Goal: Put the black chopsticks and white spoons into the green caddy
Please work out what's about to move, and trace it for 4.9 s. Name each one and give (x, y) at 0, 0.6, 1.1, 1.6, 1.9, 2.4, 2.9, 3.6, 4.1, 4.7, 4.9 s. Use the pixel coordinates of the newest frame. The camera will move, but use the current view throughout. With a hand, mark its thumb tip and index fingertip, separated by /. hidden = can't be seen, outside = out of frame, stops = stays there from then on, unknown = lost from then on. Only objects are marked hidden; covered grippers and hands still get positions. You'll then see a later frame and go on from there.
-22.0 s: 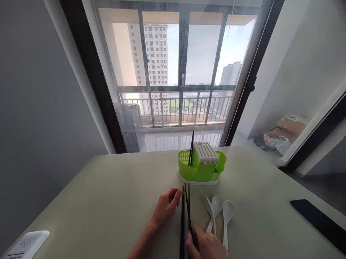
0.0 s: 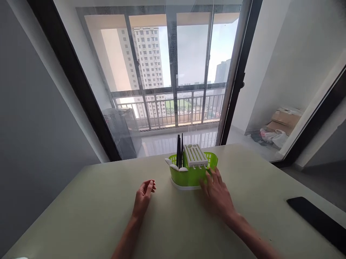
green utensil caddy: (193, 170) (200, 165) (209, 160) (212, 159) stops
left hand: (154, 181)/(156, 182) (153, 183)/(156, 183) (154, 183)/(156, 184) (154, 183)/(156, 184) (154, 184)/(157, 184) (161, 186)/(162, 187) (165, 195)/(159, 205) (161, 207)/(158, 209) (161, 207)/(159, 209) stops
right hand: (202, 181)/(204, 172) (211, 177)/(211, 171) (222, 169)/(221, 166) (222, 171)/(223, 160) (217, 183)/(217, 177) (191, 190)/(188, 193) stops

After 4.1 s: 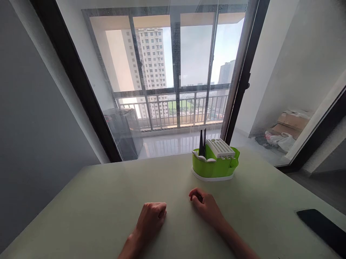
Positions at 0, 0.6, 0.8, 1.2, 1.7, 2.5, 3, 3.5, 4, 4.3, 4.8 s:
right hand: (193, 196)/(190, 199) (193, 196)/(189, 199) (193, 196)/(189, 199) (193, 197)/(189, 200) (193, 197)/(189, 199) (193, 197)/(190, 200) (193, 197)/(190, 199) (193, 198)/(189, 200) (193, 196)/(190, 198) (206, 185)/(205, 179) (222, 178)/(232, 167)

